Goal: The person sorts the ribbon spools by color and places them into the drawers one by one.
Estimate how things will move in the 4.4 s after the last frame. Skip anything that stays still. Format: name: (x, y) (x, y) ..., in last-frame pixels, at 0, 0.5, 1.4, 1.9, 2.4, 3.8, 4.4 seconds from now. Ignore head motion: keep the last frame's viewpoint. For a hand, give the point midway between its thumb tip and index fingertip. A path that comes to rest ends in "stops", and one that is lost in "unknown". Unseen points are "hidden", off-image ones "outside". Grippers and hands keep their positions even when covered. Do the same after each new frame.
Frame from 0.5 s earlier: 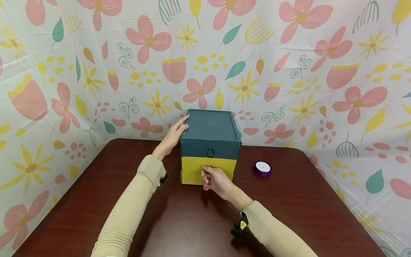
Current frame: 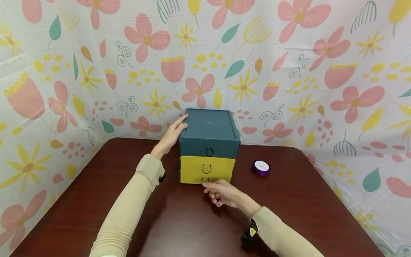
yellow bottom drawer: (205, 178) (205, 178) (205, 184) (206, 192) (206, 200) (207, 209) (207, 209)
right hand: (209, 190) (205, 182) (206, 190) (206, 200) (206, 208) (231, 187) (265, 151)

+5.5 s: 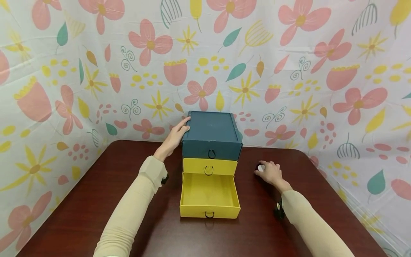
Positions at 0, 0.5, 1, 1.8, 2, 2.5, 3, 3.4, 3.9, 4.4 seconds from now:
purple ribbon spool: (261, 168) (258, 171) (253, 177) (234, 187) (227, 188) (215, 190) (210, 196) stops
right hand: (264, 166) (260, 168) (254, 174) (233, 184) (227, 186) (215, 189) (218, 193) (215, 231) (208, 216) (210, 216)

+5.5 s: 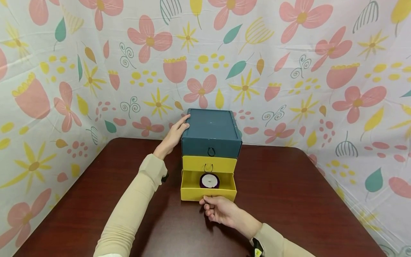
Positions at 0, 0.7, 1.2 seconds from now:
yellow bottom drawer: (209, 194) (208, 184) (208, 181)
purple ribbon spool: (209, 181) (209, 174) (209, 172)
right hand: (209, 200) (209, 190) (209, 186)

